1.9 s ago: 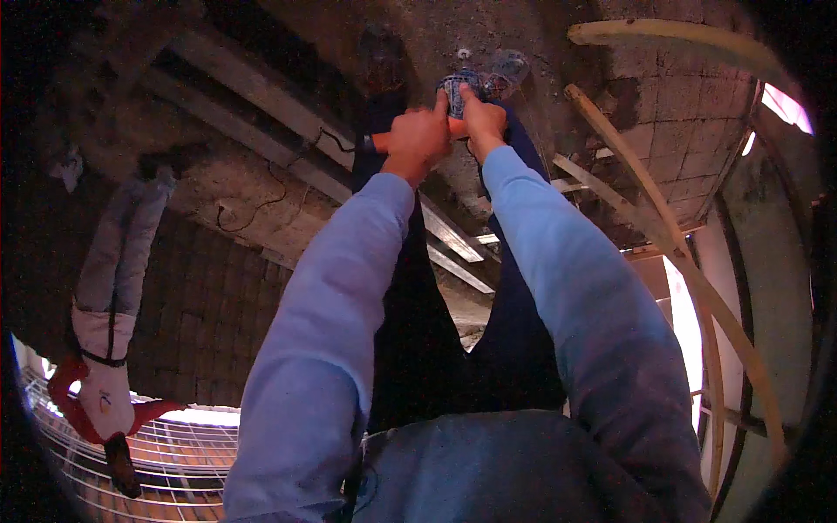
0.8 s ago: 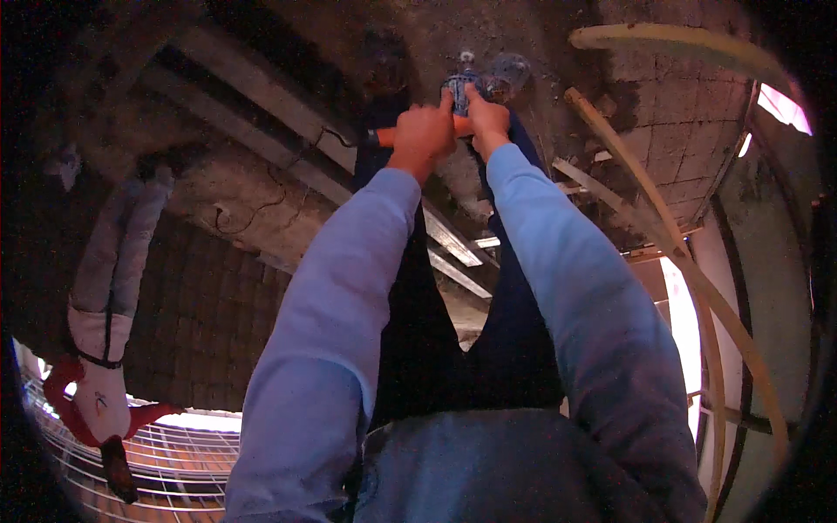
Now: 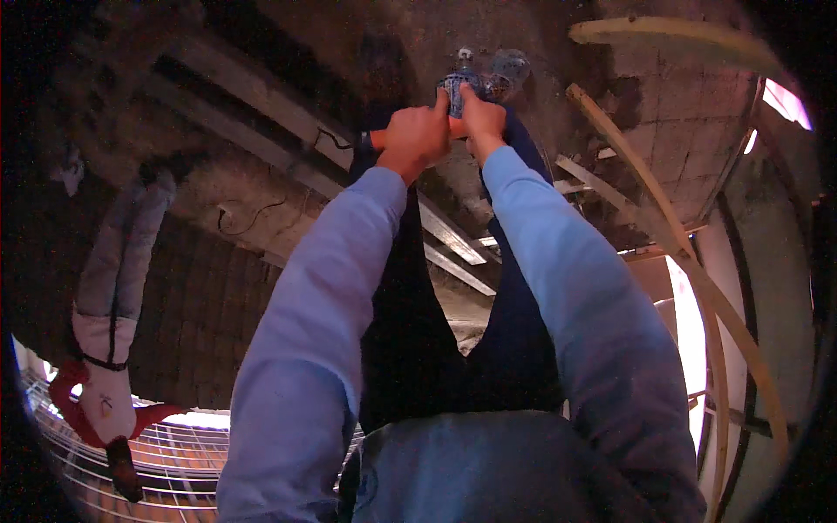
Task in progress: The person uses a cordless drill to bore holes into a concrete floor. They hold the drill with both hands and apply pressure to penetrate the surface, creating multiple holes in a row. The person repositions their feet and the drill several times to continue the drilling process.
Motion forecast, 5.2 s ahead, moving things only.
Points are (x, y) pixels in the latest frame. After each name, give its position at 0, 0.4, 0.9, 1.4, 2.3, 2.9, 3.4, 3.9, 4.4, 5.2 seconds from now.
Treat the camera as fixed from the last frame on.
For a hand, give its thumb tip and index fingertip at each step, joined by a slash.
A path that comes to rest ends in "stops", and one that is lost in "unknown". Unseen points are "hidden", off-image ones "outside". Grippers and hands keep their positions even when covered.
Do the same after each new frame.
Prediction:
orange and blue power drill: (452, 115) (450, 114) (447, 113) (455, 118) (455, 116) (474, 99) (475, 100) (479, 102) (454, 109) (451, 107)
left hand: (439, 136)/(439, 95) (437, 135)/(440, 90) (432, 133)/(437, 88) (442, 138)/(440, 95) (445, 133)/(441, 90) (479, 118)/(467, 99) (500, 120)/(479, 96) (501, 110)/(487, 108) (470, 131)/(455, 86) (463, 123)/(450, 83)
right hand: (456, 87)/(471, 112) (463, 84)/(468, 112) (460, 81)/(466, 106) (458, 86)/(482, 111) (459, 86)/(483, 106) (486, 83)/(469, 98) (491, 84)/(474, 96) (489, 84)/(472, 92) (465, 84)/(458, 100) (460, 76)/(449, 91)

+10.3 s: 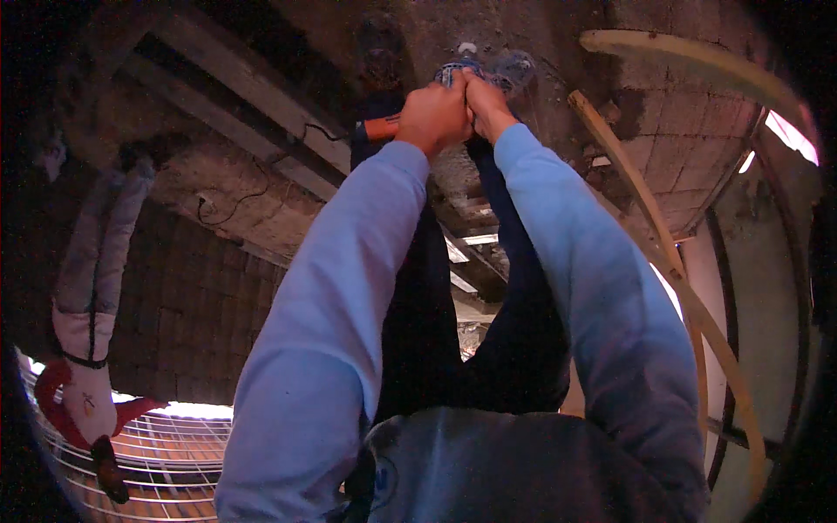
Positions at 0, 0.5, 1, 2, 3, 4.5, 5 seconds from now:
orange and blue power drill: (452, 95) (452, 101) (453, 95) (447, 149) (450, 177) (468, 296) (462, 212)
left hand: (464, 113)/(454, 74) (465, 120)/(454, 75) (468, 114)/(458, 70) (430, 196)/(421, 137) (449, 239)/(423, 206) (479, 352)/(436, 272) (464, 203)/(430, 180)
right hand: (466, 66)/(456, 85) (465, 69)/(457, 97) (466, 66)/(458, 88) (460, 115)/(463, 139) (477, 150)/(461, 156) (452, 329)/(504, 272) (461, 210)/(479, 201)

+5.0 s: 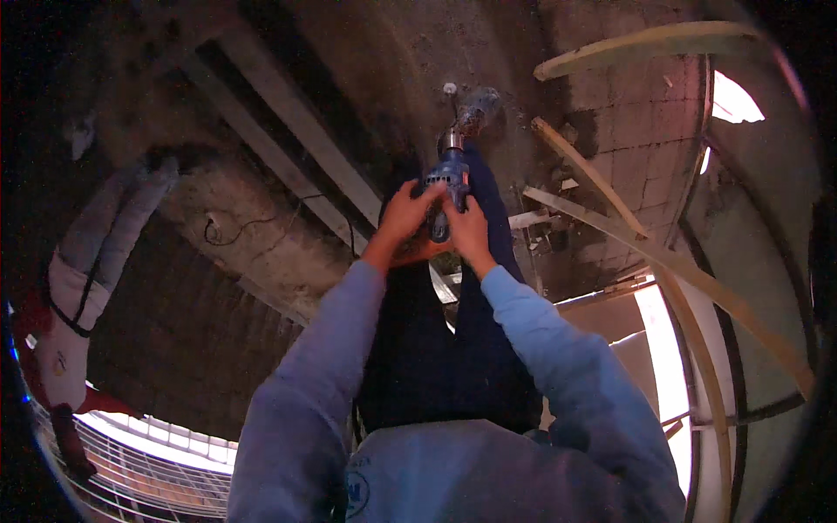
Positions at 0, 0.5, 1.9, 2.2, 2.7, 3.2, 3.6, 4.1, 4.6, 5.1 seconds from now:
orange and blue power drill: (443, 203) (444, 155) (441, 145) stops
left hand: (443, 185)/(417, 181) (448, 188)/(420, 152) (435, 176)/(419, 139) (434, 174)/(418, 147) (434, 171)/(418, 140) (437, 162)/(418, 140) (438, 157)/(420, 134) (439, 162)/(418, 140) (428, 136)/(427, 144) (422, 138)/(422, 145)
right hand: (442, 199)/(458, 199) (450, 131)/(448, 153) (447, 124)/(443, 144) (447, 123)/(444, 143) (446, 118)/(444, 142) (446, 111)/(447, 132) (447, 104)/(440, 127) (442, 115)/(451, 135) stops

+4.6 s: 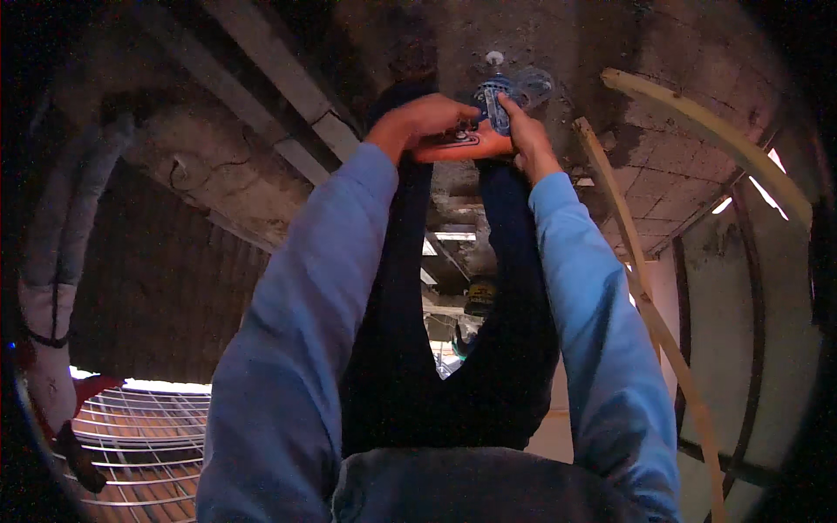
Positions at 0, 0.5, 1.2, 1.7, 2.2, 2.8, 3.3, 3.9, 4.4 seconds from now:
left hand: (477, 125)/(469, 130) (463, 117)/(459, 124) (450, 153)/(443, 131) (453, 145)/(449, 120) (458, 146)/(451, 122) (472, 165)/(455, 113) (463, 144)/(482, 103) stops

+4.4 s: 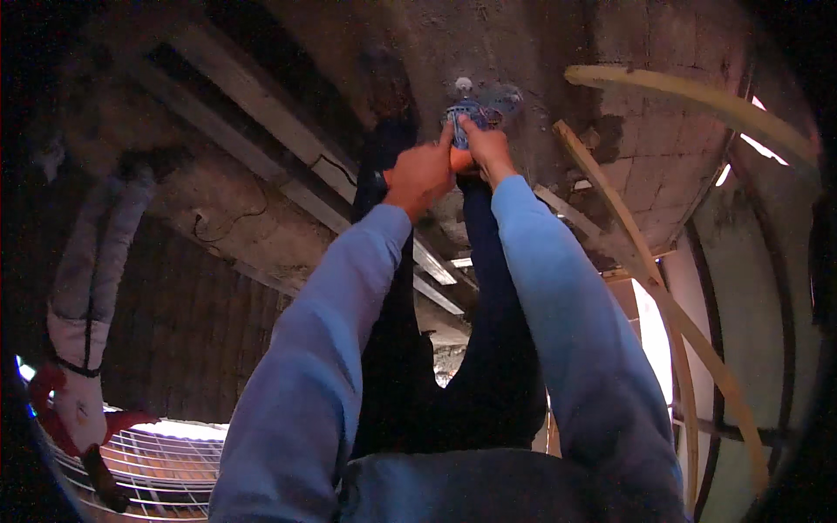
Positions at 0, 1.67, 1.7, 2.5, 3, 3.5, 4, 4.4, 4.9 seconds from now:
left hand: (442, 174)/(445, 127) (451, 164)/(452, 121) (452, 163)/(452, 120) (453, 166)/(455, 123) (449, 158)/(452, 117) (454, 174)/(455, 124) (448, 164)/(449, 118) (449, 158)/(452, 116) (453, 169)/(452, 121)

